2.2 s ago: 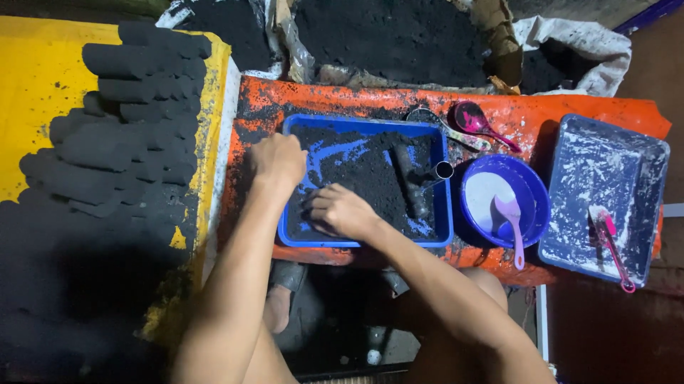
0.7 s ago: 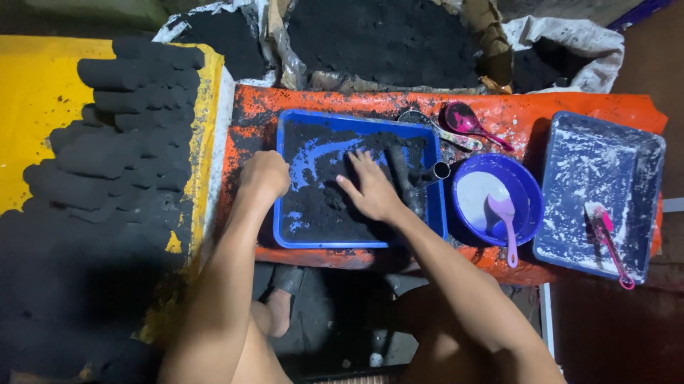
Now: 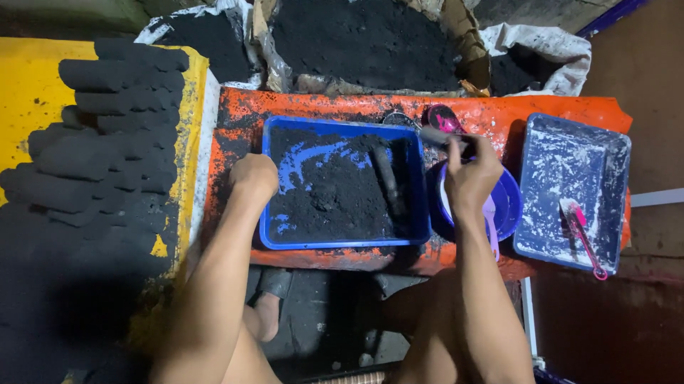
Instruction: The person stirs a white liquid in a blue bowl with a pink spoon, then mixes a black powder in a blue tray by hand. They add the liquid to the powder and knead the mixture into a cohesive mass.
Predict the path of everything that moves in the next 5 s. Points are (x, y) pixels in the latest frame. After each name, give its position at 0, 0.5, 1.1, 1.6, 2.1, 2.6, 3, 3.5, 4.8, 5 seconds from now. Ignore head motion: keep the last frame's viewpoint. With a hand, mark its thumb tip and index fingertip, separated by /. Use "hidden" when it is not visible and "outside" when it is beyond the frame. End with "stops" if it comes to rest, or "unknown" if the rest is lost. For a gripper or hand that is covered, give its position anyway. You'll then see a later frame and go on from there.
shiny metal tube: (440, 139) (392, 126) (280, 135) (270, 141) (261, 146) (252, 151) (253, 149) (246, 166) stops
dark cylindrical rod: (388, 181) hidden hidden (381, 154) (275, 133) (259, 146) (246, 156) (229, 169) stops
left hand: (260, 181)/(259, 179) (265, 178)/(261, 174) (282, 159)/(265, 147) (291, 156)/(278, 157) (285, 158)/(265, 160) (253, 159)/(227, 153) (252, 157)/(237, 151) (283, 160)/(267, 161) (264, 170)/(260, 157) (264, 170)/(260, 157)
right hand: (450, 140)/(462, 137) (396, 128)/(410, 126) (377, 162)/(384, 156) (378, 179)/(391, 172) (369, 170)/(372, 160) (312, 182)/(319, 162) (334, 167)/(343, 148) (289, 245)/(282, 239) (311, 248)/(296, 216) (313, 226)/(301, 197)

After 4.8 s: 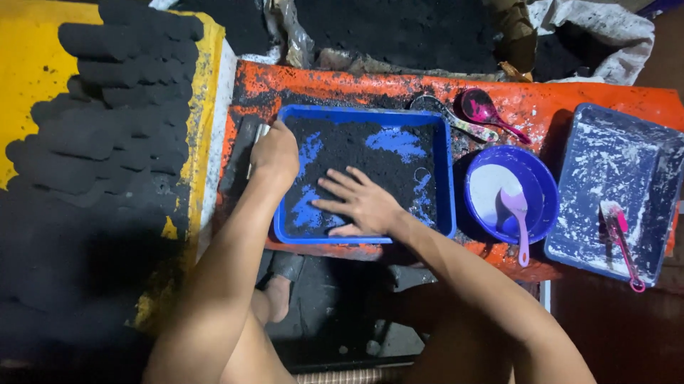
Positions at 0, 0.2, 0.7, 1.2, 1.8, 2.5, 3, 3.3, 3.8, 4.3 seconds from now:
left hand: (280, 152)/(276, 138) (280, 153)/(276, 139) (281, 150)/(276, 138) (283, 154)/(276, 136) (282, 149)/(275, 135) (335, 152)/(303, 126) (332, 147)/(300, 125) (347, 147)/(317, 125) (346, 148)/(303, 132) (337, 147)/(302, 123)
right hand: (328, 238)/(313, 204) (331, 215)/(319, 183) (363, 222)/(355, 171) (365, 213)/(358, 169) (343, 229)/(330, 172) (385, 153)/(419, 128) (398, 137)/(424, 122) (375, 139)/(407, 125) (364, 155)/(382, 127) (362, 159)/(374, 129)

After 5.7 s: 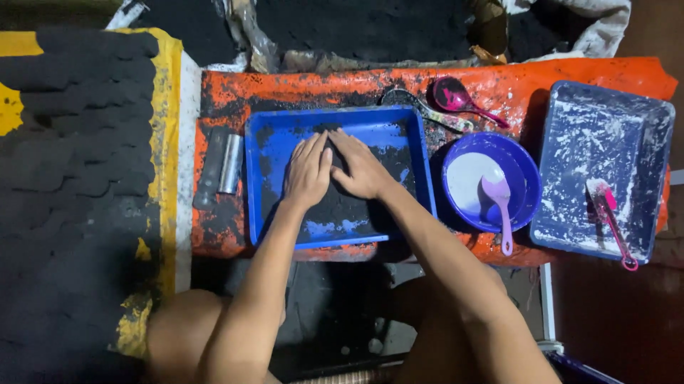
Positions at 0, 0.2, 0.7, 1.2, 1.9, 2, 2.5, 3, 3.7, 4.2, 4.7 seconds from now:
left hand: (330, 151)/(326, 133) (331, 164)/(330, 141) (343, 177)/(330, 157) (342, 206)/(330, 156) (327, 171)/(315, 148) (326, 167)/(313, 145) (324, 175)/(323, 146) (324, 172)/(323, 143) (312, 159)/(327, 149) (331, 167)/(328, 148) (338, 200)/(317, 152)
right hand: (328, 170)/(326, 135) (326, 206)/(334, 138) (334, 196)/(332, 157) (336, 206)/(334, 157) (333, 194)/(335, 184) (332, 192)/(330, 182) (333, 190)/(353, 151) (333, 194)/(331, 165) (318, 227)/(325, 220) (348, 183)/(371, 145) (338, 194)/(337, 183)

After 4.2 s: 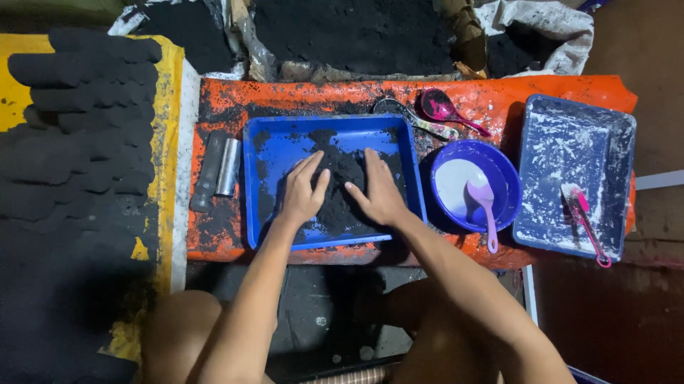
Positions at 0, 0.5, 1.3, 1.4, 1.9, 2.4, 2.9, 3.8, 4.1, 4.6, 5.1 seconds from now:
left hand: (327, 169)/(324, 152) (334, 202)/(314, 155) (319, 179)/(314, 155) (320, 180)/(314, 156) (330, 177)/(321, 153) (330, 176)/(327, 153) (328, 174)/(328, 153) (325, 190)/(312, 155) (310, 185)/(281, 168) (301, 208)/(271, 188) (320, 232)/(284, 198)
right hand: (343, 185)/(364, 150) (333, 196)/(332, 185) (327, 206)/(330, 193) (330, 205)/(336, 200) (338, 189)/(337, 181) (338, 188)/(341, 176) (337, 184)/(342, 156) (339, 194)/(352, 155) (371, 173)/(379, 149) (354, 214)/(389, 167) (355, 236)/(387, 163)

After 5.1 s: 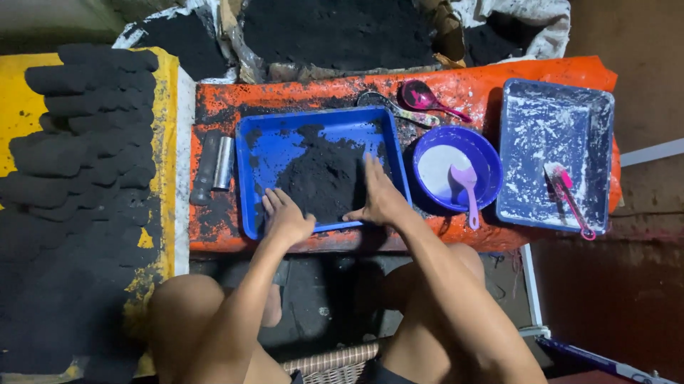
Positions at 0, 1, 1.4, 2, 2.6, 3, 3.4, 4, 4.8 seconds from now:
left hand: (310, 221)/(275, 192) (327, 219)/(324, 166) (326, 216)/(325, 186) (328, 211)/(323, 178) (317, 170)/(307, 145) (317, 167)/(308, 145) (319, 166)/(310, 145) (321, 141)/(323, 134) (320, 148)/(323, 140)
right hand: (341, 222)/(367, 152) (327, 218)/(331, 153) (328, 215)/(325, 179) (326, 209)/(323, 173) (327, 172)/(336, 148) (328, 169)/(335, 148) (328, 169)/(331, 148) (338, 138)/(338, 130) (323, 141)/(320, 141)

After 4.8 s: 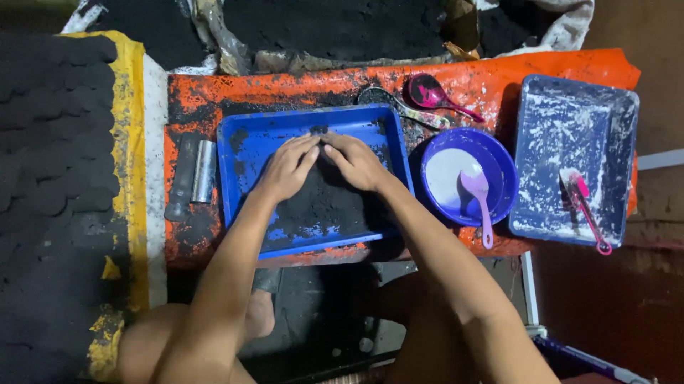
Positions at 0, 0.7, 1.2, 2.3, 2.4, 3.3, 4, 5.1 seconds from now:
left hand: (317, 149)/(321, 139) (293, 160)/(301, 138) (335, 215)/(319, 184) (335, 202)/(311, 142) (335, 192)/(306, 142) (317, 164)/(318, 149) (326, 179)/(317, 154) (312, 164)/(320, 148)
right hand: (322, 144)/(317, 141) (309, 212)/(325, 144) (312, 222)/(316, 163) (317, 227)/(326, 148) (313, 223)/(325, 146) (311, 198)/(318, 151) (312, 218)/(316, 149) (312, 199)/(323, 183)

